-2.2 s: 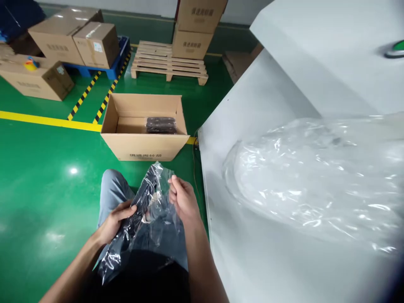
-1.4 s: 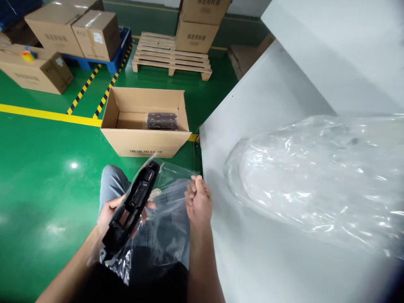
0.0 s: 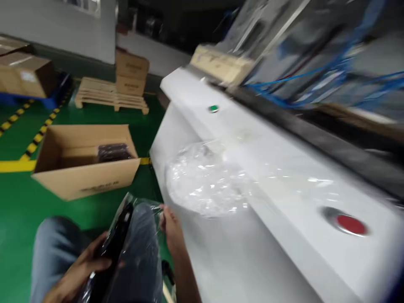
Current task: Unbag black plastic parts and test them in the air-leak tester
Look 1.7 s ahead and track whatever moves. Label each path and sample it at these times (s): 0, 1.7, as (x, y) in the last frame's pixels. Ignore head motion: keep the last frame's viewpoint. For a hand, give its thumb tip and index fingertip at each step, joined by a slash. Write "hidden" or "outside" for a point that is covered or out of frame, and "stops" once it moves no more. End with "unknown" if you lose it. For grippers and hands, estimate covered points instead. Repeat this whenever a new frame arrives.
black plastic switch panel: (112, 248) (99, 221)
clear plastic wrap: (134, 248) (115, 208)
left hand: (111, 259)/(116, 231) (83, 230)/(96, 211)
right hand: (166, 206)/(160, 210) (132, 225)/(139, 213)

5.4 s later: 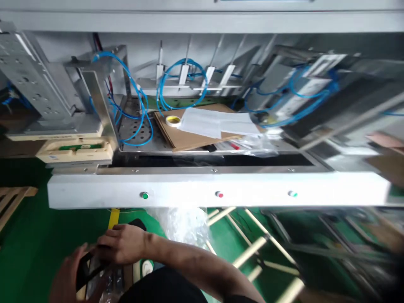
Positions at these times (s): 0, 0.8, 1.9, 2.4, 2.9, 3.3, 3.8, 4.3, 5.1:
black plastic switch panel: (107, 251) (149, 204) (187, 183) (182, 181) (181, 181) (180, 181) (180, 180) (179, 180) (181, 188)
clear plastic wrap: hidden (185, 190) (191, 193) (179, 193) (183, 194) (182, 193) (183, 188) (180, 180) (183, 184)
left hand: (106, 265)/(95, 242) (146, 217)/(137, 200) (174, 186)/(178, 174) (159, 200)/(158, 193) (155, 189)/(155, 190) (155, 184)/(155, 188) (155, 181)/(153, 183) (151, 179)/(149, 178) (167, 189)/(175, 185)
right hand: (98, 261)/(92, 249) (178, 199)/(177, 183) (185, 199)/(180, 193) (188, 192)/(183, 187) (205, 193)/(200, 189) (212, 192)/(203, 187) (214, 181)/(210, 177) (171, 190)/(175, 173) (178, 192)/(178, 184)

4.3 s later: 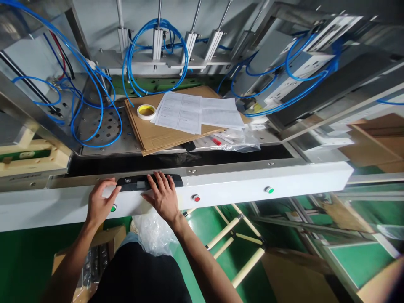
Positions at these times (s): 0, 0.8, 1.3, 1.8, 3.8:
black plastic switch panel: (150, 182) (151, 191) (149, 184) (154, 185) hidden
left hand: (115, 186)/(114, 184) (135, 195)/(145, 189) (137, 191)/(144, 180) (138, 188)/(143, 179) outside
right hand: (142, 193)/(147, 174) (148, 196)/(149, 188) (148, 185)/(150, 180) (158, 196)/(157, 193) unknown

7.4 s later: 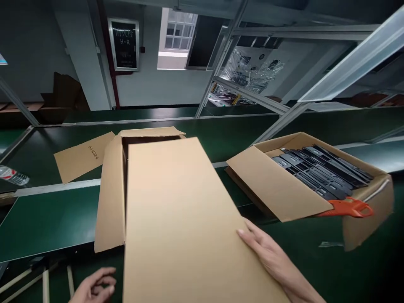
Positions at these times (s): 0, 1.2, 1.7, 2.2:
large plain cardboard sheet: (186, 227) (165, 185) (158, 189) (157, 189)
left hand: (110, 273)/(109, 267) (115, 280)/(110, 294) unknown
right hand: (232, 225)/(223, 211) (185, 170)/(185, 163) (166, 190)/(165, 181) (156, 205)/(154, 188)

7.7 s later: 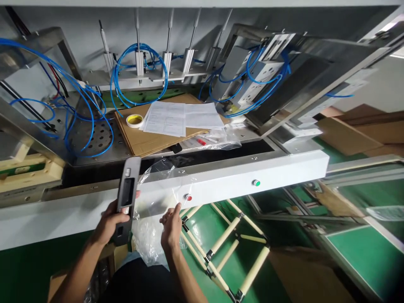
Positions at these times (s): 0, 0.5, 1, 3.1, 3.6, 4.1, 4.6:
black plastic switch panel: (127, 200) (125, 179) (97, 187) hidden (1, 164) outside hidden
clear plastic wrap: (161, 187) (159, 185) (144, 181) hidden hidden (146, 179) (146, 179)
left hand: (126, 214)/(133, 199) (128, 190)/(133, 177) (109, 201)/(112, 191) unknown
right hand: (180, 202)/(169, 215) (164, 212)/(164, 216) (139, 195)/(146, 172) unknown

